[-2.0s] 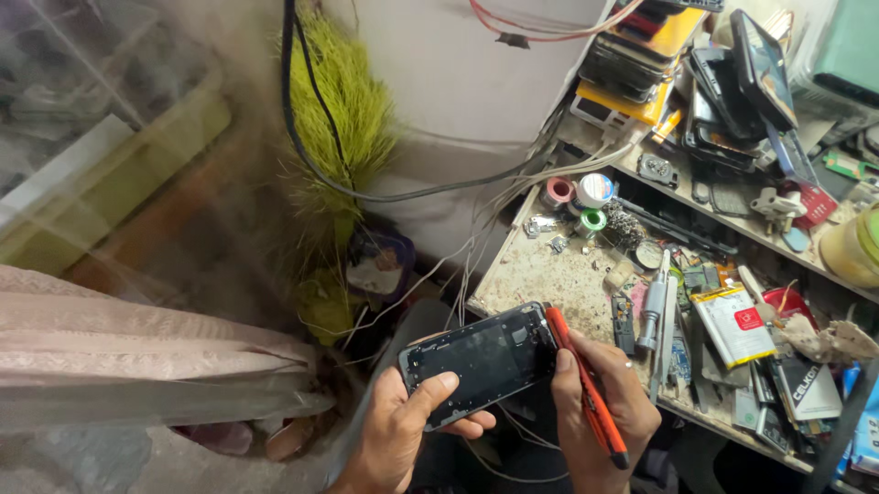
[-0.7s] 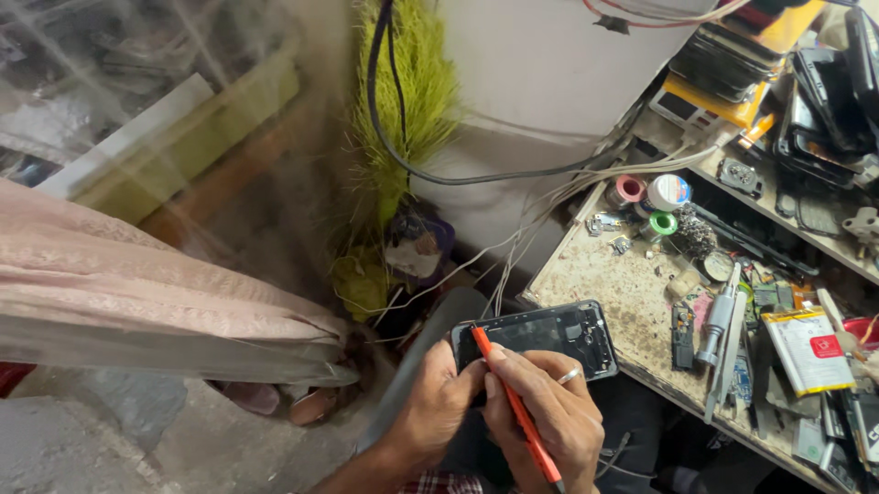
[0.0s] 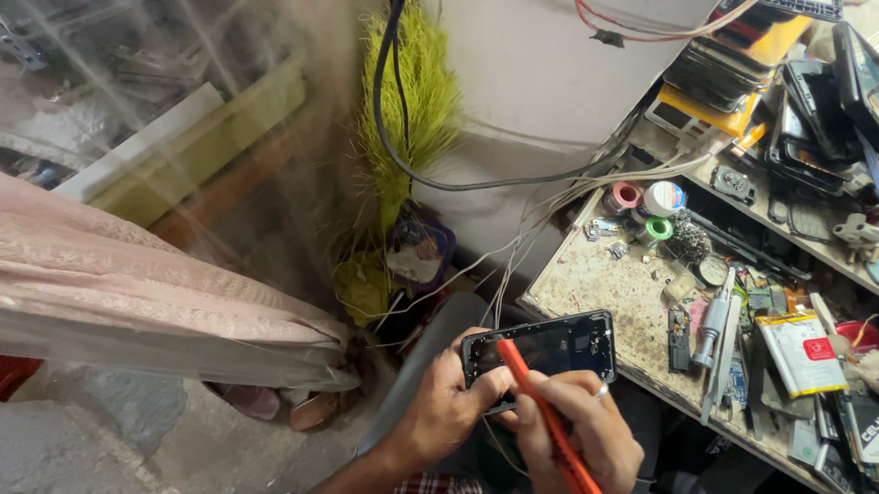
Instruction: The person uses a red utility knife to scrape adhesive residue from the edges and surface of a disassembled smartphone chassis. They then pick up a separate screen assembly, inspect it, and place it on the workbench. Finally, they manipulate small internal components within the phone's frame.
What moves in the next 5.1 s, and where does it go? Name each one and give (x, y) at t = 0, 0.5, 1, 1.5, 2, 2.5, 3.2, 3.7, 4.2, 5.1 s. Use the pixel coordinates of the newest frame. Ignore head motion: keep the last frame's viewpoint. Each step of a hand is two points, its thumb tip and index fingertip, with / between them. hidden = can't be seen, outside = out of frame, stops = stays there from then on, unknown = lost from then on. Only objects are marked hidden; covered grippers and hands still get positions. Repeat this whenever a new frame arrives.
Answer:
red utility knife: (548, 423) (526, 421) (563, 410) (558, 376) (543, 401) (541, 408) (657, 406) (519, 423) (647, 422) (622, 401)
black smartphone chassis: (538, 358) (534, 356) (532, 358) (550, 375) (530, 400) (531, 395) (501, 409) (517, 434) (513, 436) (495, 409)
left hand: (508, 372)/(506, 362) (499, 366)/(498, 361) (501, 367)/(517, 357) (510, 391)/(518, 359) (498, 425)/(504, 384) (480, 399)/(489, 373) (462, 413)/(475, 387) (488, 452)/(495, 435) (476, 445)/(493, 402) (461, 429)/(481, 392)
right hand: (521, 393)/(535, 373) (490, 390)/(507, 371) (536, 379)/(550, 361) (505, 379)/(535, 342) (502, 390)/(516, 362) (498, 400)/(521, 363) (621, 374)/(635, 357) (465, 414)/(497, 377) (622, 399)/(629, 378) (572, 386)/(595, 358)

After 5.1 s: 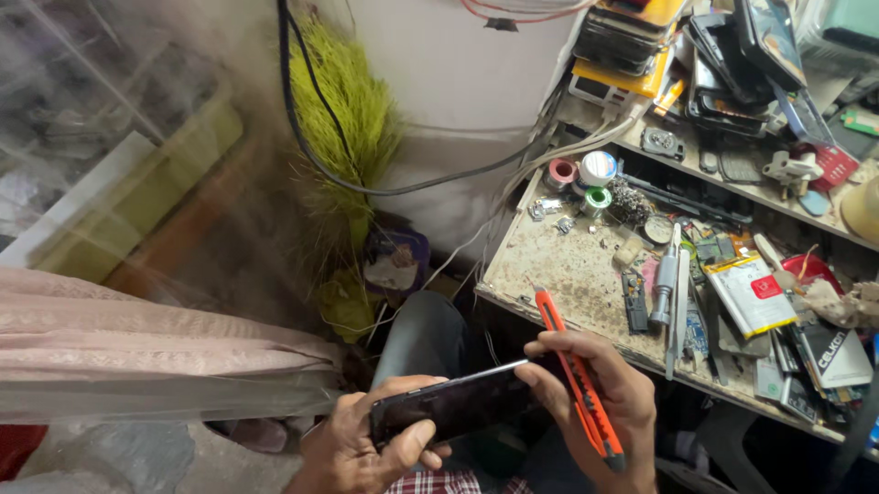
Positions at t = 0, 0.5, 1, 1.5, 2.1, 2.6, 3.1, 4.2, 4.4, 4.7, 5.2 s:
red utility knife: (580, 377) (579, 387) (530, 391) (576, 405) (578, 408) (567, 406) (575, 396) (609, 412) (619, 410) (621, 411) (602, 405)
black smartphone chassis: (456, 406) (454, 406) (447, 408) (453, 410) (489, 402) (494, 399) (503, 388) (535, 382) (544, 381) (547, 382) (531, 375)
left hand: (422, 431)/(442, 391) (421, 427)/(441, 388) (416, 430)/(439, 397) (406, 402)/(414, 368) (471, 388)/(484, 350) (398, 331)/(427, 325) (437, 350)/(455, 349) (383, 352)/(407, 337) (340, 334)/(392, 355) (321, 332)/(390, 327) (456, 403)/(475, 375)
right hand: (531, 371)/(548, 340) (524, 392)/(546, 349) (494, 383)/(489, 361) (545, 395)/(544, 376) (551, 403)/(553, 378) (531, 399)/(542, 375) (539, 387)/(556, 364) (573, 387)/(597, 372) (582, 386)/(607, 373) (584, 388)/(611, 374) (566, 384)/(588, 371)

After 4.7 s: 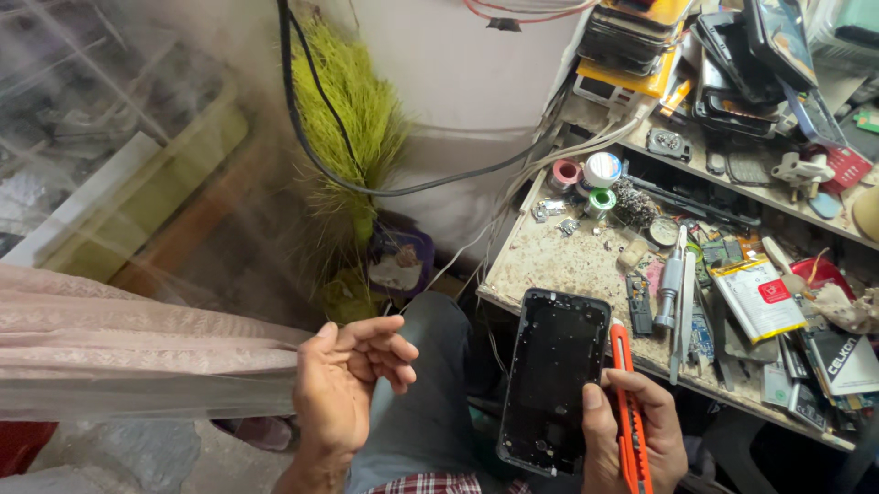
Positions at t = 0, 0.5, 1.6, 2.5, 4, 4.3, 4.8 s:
red utility knife: (629, 413) (610, 406) (593, 336) (640, 347) (587, 451) (592, 452) (602, 458)
black smartphone chassis: (554, 381) (541, 372) (491, 318) (512, 307) (518, 297) stops
left hand: (327, 328)/(395, 324) (461, 401)/(481, 374) (443, 309)/(465, 305) (465, 309)/(480, 296) (382, 373)/(391, 387) (399, 367)/(402, 357) (389, 366)/(418, 393)
right hand: (591, 389)/(619, 375) (572, 384)/(596, 372) (575, 321)/(580, 297) (633, 336)/(638, 306) (597, 476)/(592, 425) (590, 471)/(581, 426) (644, 474)/(610, 427)

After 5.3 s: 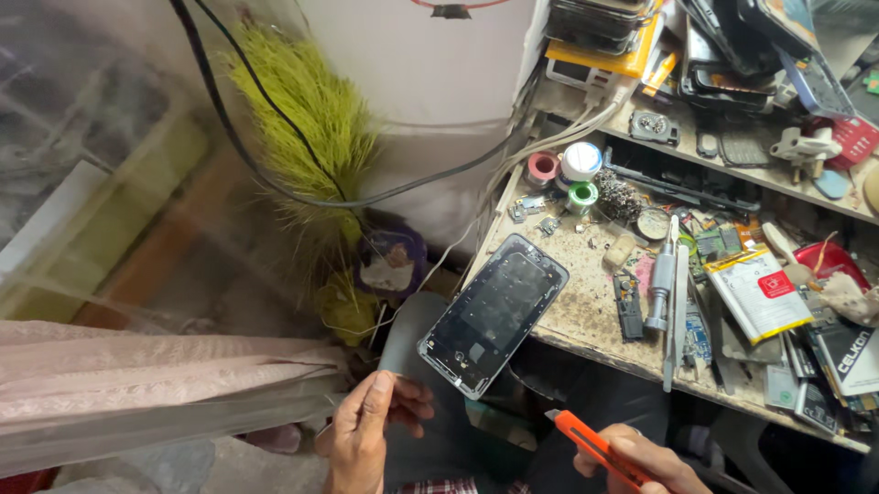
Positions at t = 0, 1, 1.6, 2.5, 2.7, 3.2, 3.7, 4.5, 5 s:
red utility knife: (621, 465) (732, 432) (717, 436) (605, 374) (605, 378) (605, 374) (600, 381) (599, 385) (607, 379)
black smartphone chassis: (493, 316) (505, 314) (502, 314) (478, 330) stops
left hand: (380, 378)/(412, 390) (408, 362)/(444, 376) (459, 351)/(475, 352) (452, 375)/(453, 365) stops
right hand: (654, 492)/(629, 441) (777, 483)/(747, 435) (767, 487)/(739, 429) (592, 369)/(596, 334) (591, 371)/(592, 337) (595, 372)/(592, 338) (591, 378)/(586, 344) (582, 382)/(585, 347) (588, 373)/(593, 342)

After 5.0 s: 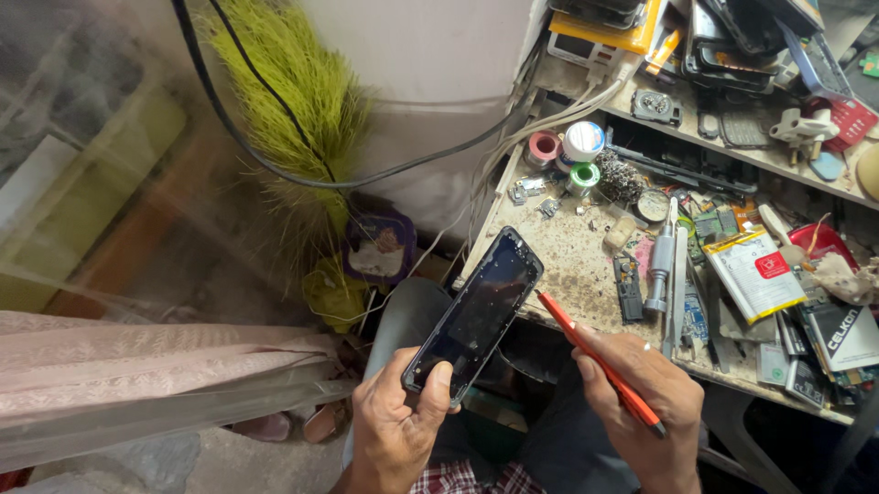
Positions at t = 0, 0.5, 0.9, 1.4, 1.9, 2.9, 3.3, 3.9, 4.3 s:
red utility knife: (602, 364) (586, 385) (599, 389) (589, 376) (628, 382) (540, 310) (478, 370) (453, 396) (467, 385)
left hand: (449, 365)/(445, 354) (449, 363)/(443, 353) (448, 363)/(444, 353) (448, 362)/(442, 352) (437, 349)/(443, 352) (421, 341)/(432, 344) (416, 340)/(431, 336) (420, 348)/(429, 344) (420, 346)/(434, 343)
right hand: (582, 358)/(587, 327) (571, 379)/(569, 346) (578, 379)/(578, 345) (571, 369)/(572, 337) (622, 375)/(612, 339) (526, 305)/(532, 274) (467, 363)/(460, 334) (436, 393)/(424, 365) (450, 379)/(441, 353)

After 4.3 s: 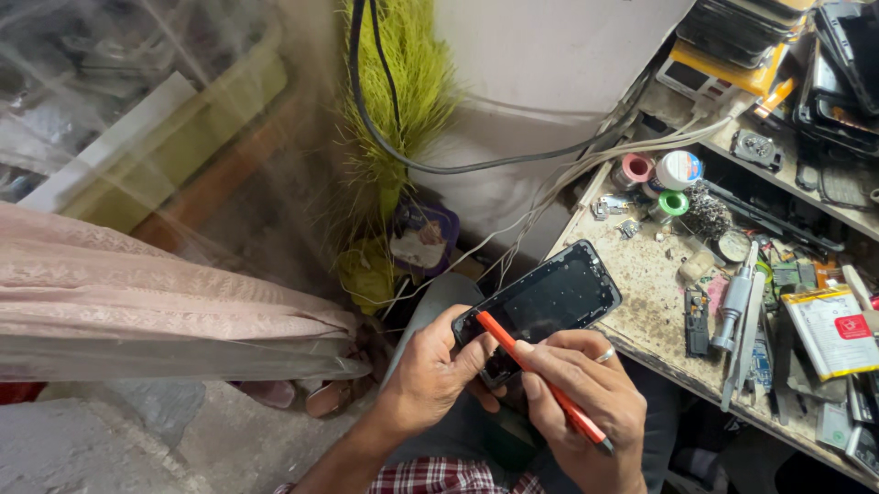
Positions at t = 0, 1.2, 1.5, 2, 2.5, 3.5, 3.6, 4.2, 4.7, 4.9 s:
red utility knife: (544, 380) (600, 347) (588, 349) (599, 349) (585, 364) (592, 350) (579, 362) (735, 405) (728, 405) (726, 404)
black smartphone chassis: (536, 313) (535, 315) (535, 314) (535, 313) (537, 314) (537, 315) (538, 315) (556, 313) stops
left hand: (488, 336)/(497, 336) (488, 336)/(496, 334) (488, 334)/(495, 333) (491, 337)/(498, 334) (493, 336)/(500, 332) (493, 337)/(501, 335) (493, 337)/(500, 333) (513, 337)/(526, 335) stops
right hand: (524, 372)/(523, 344) (586, 337)/(593, 309) (575, 339)/(580, 312) (585, 333)/(587, 308) (575, 352)/(575, 325) (580, 339)/(586, 313) (567, 351)/(572, 326) (716, 402)/(736, 379) (723, 412)/(725, 381) (721, 412)/(723, 383)

